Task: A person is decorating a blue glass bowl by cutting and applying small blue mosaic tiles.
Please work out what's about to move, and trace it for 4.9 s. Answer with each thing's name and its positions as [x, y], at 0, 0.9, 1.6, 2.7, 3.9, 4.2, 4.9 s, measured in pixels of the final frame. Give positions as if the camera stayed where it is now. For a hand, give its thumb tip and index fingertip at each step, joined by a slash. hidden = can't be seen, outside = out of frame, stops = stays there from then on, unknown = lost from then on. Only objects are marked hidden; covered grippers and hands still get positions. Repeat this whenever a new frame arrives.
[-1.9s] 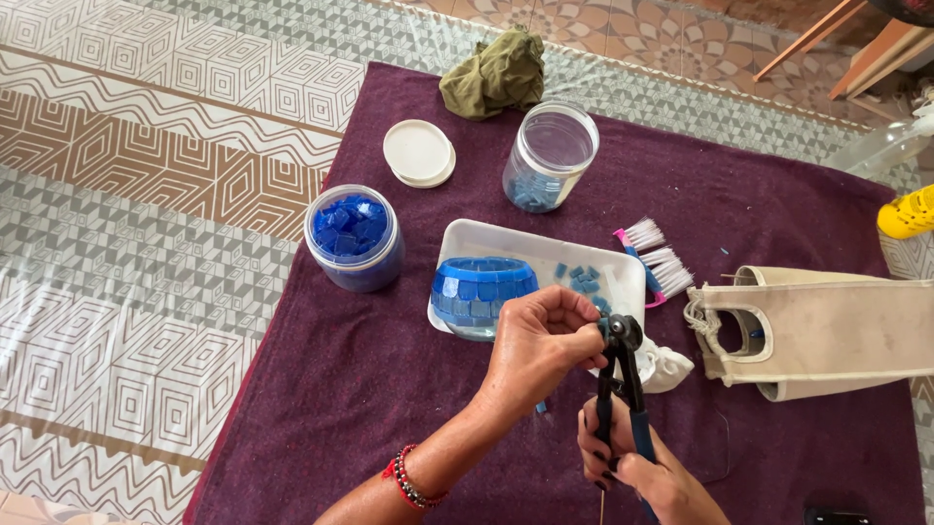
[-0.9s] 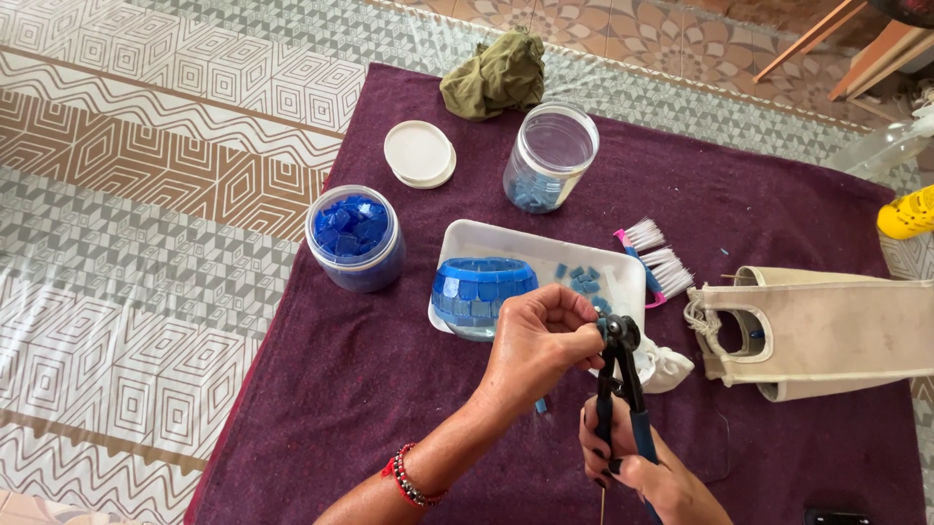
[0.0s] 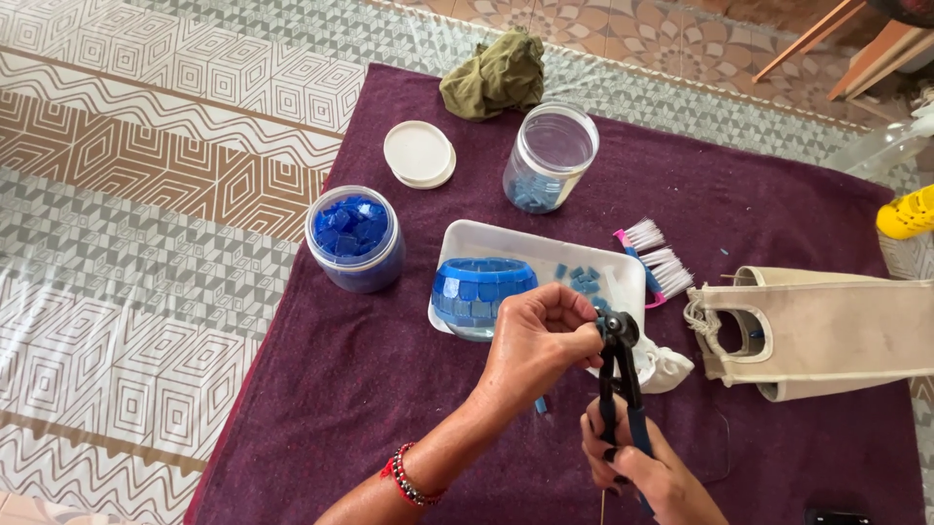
right hand: [609, 449]/[590, 430] [594, 435]/[591, 431] [605, 447]/[586, 432] [608, 450]/[589, 434] [607, 451]/[583, 429] [614, 453]/[588, 428] [622, 460]/[586, 424]

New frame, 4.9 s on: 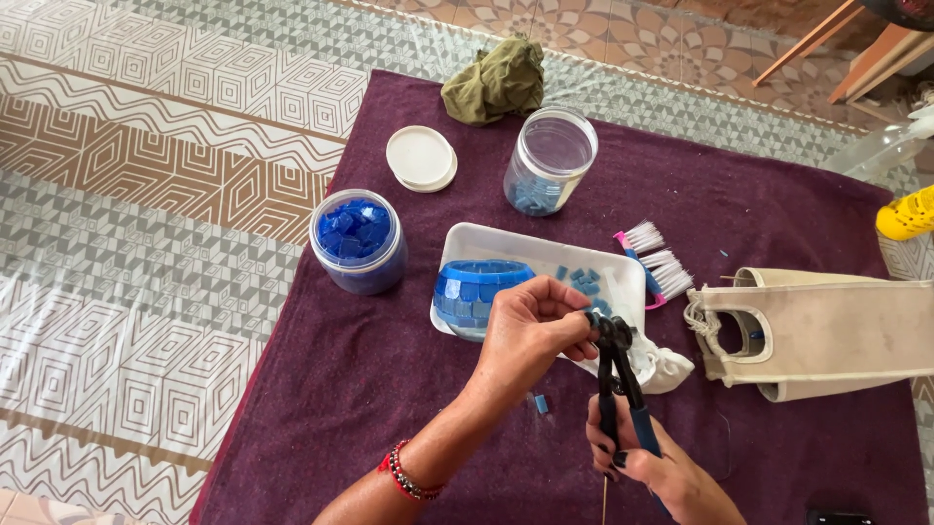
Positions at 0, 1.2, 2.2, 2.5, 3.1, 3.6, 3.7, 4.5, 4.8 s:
black tile nippers with blue handles: [619, 376] [625, 383] [623, 389] [622, 390] [637, 374] [640, 359] stops
small blue mosaic tile: [593, 319] [595, 332] [591, 336] [589, 339] [594, 323] [600, 294] [600, 292] [603, 307] [604, 308]
left hand: [593, 321]/[588, 310] [585, 339]/[584, 326] [578, 338]/[580, 329] [577, 338]/[580, 328] [580, 328]/[584, 316] [594, 306]/[611, 278] [592, 309]/[611, 278] [604, 319]/[611, 301] [599, 316]/[611, 302]
right hand: [621, 458]/[585, 423] [636, 464]/[591, 435] [639, 472]/[593, 441] [640, 467]/[593, 435] [647, 460]/[597, 419] [635, 424]/[602, 393] [625, 417]/[600, 397] [637, 432]/[601, 401] [642, 431]/[601, 402]

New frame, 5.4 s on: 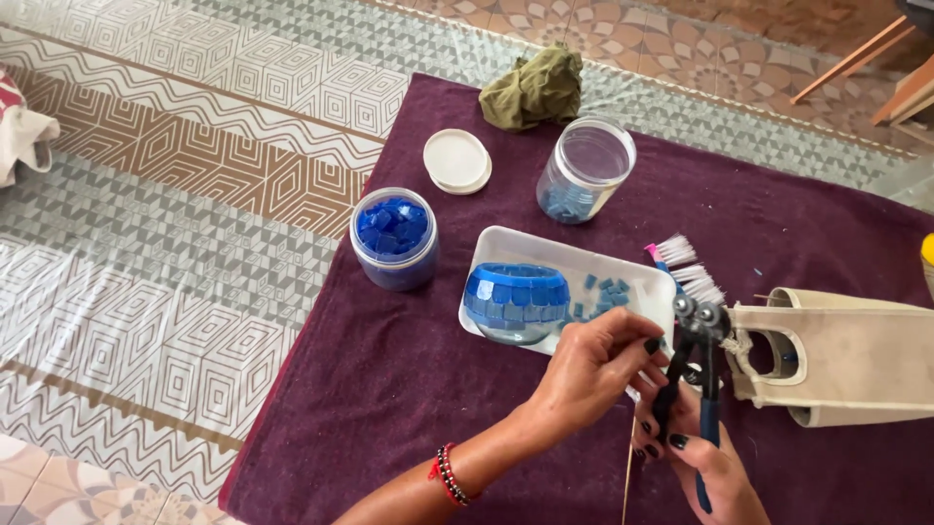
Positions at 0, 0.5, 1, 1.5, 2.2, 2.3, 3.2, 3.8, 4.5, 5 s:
black tile nippers with blue handles: [693, 366] [683, 363] [680, 366] [663, 376] [557, 426] [549, 425] [536, 428] stops
small blue mosaic tile: [661, 343] [664, 331] [661, 333] [660, 322] [614, 332] [596, 351] [542, 380] [545, 335] [537, 330] [532, 331]
left hand: [651, 346]/[659, 342] [649, 336]/[667, 325] [643, 338]/[662, 325] [644, 327]/[653, 321] [605, 336]/[615, 324] [587, 353]/[596, 341] [529, 384]/[534, 374] [531, 354]/[450, 274] [534, 344]/[462, 269] [531, 343]/[460, 269]
right hand: [672, 436]/[636, 359] [658, 427]/[642, 393] [666, 425]/[638, 390] [646, 420]/[665, 365] [570, 468]/[572, 392] [557, 473]/[566, 392] [552, 395]/[553, 386] [540, 339]/[547, 342] [540, 331]/[541, 328] [538, 332]/[538, 326]

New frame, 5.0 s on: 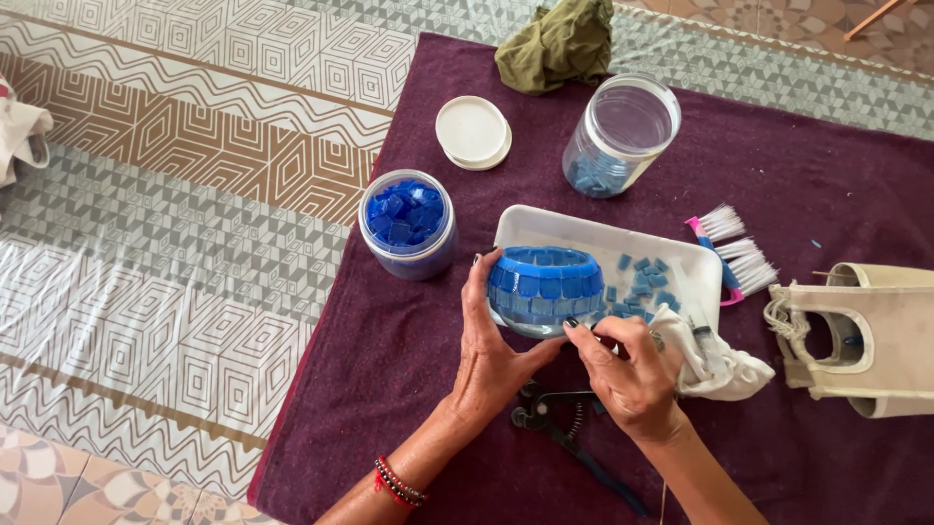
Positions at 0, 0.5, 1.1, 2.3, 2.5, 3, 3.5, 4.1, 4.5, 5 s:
small blue mosaic tile: [566, 327] [578, 341] [571, 324] [574, 332] [598, 347] [656, 386] [658, 391] [676, 425] [692, 384] [682, 395]
left hand: [564, 338]/[484, 260] [565, 339]/[475, 256] [561, 339]/[472, 256] [568, 348]/[463, 258] [578, 403]/[549, 386] [647, 398]/[651, 381] [645, 415]/[656, 375] [672, 437]/[688, 421] [684, 391]/[701, 376] [674, 406]/[690, 383]
right hand: [572, 327]/[573, 322] [590, 342]/[595, 352] [578, 325]/[584, 321] [589, 338]/[599, 343] [607, 372]/[612, 354] [658, 392]/[691, 418] [662, 406]/[682, 402] [690, 447]/[681, 434] [749, 367]/[748, 321] [697, 376]/[733, 363]

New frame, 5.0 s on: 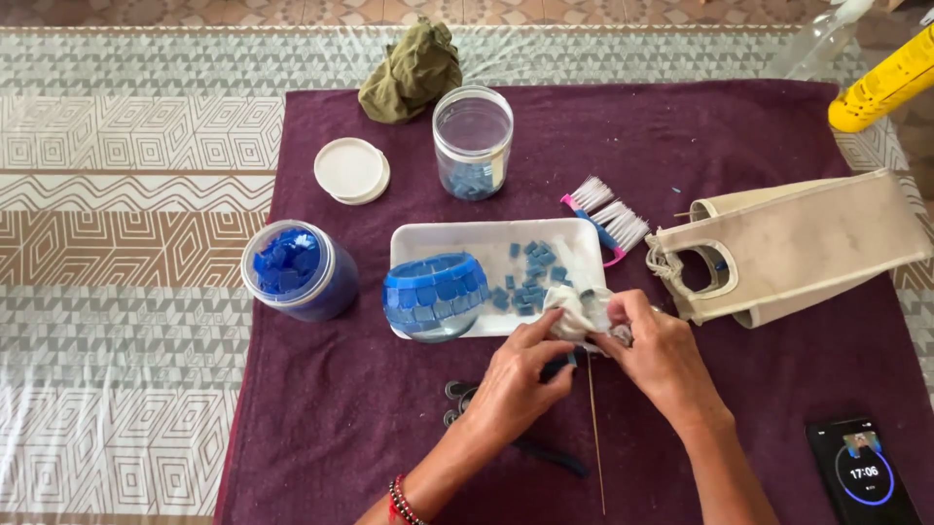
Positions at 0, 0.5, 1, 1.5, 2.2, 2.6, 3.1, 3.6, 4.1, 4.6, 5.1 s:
black tile nippers with blue handles: [525, 443] [525, 443] [525, 443] [489, 401] [497, 348] [475, 368] [492, 358] [502, 355] [497, 359] [509, 356] [520, 354]
small blue mosaic tile: [572, 356] [560, 354] [537, 338] [470, 317] [445, 305] [469, 310] stops
left hand: [568, 367]/[576, 343] [556, 361]/[560, 345] [532, 347]/[533, 328] [475, 316]/[461, 305] [452, 307]/[436, 293] [473, 317]/[459, 299] stops
right hand: [590, 335]/[614, 314] [614, 345]/[609, 329] [558, 492]/[535, 379] [555, 430]/[528, 355] [559, 417]/[517, 386] [557, 434]/[512, 409] [567, 439]/[517, 410] [568, 429]/[530, 408] [566, 430]/[536, 423] [574, 441]/[550, 425] [539, 403]/[528, 406]

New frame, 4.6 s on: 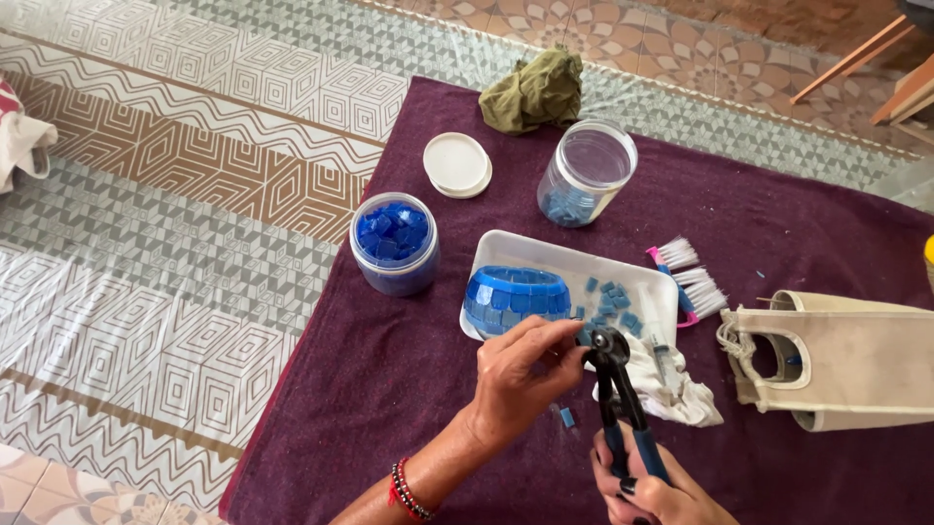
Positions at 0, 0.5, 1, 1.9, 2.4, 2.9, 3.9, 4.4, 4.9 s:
right hand: [627, 490]/[602, 466] [589, 441]/[575, 441] [630, 490]/[576, 447] [619, 474]/[591, 465] [613, 473]/[603, 466] [628, 485]/[593, 463] stops

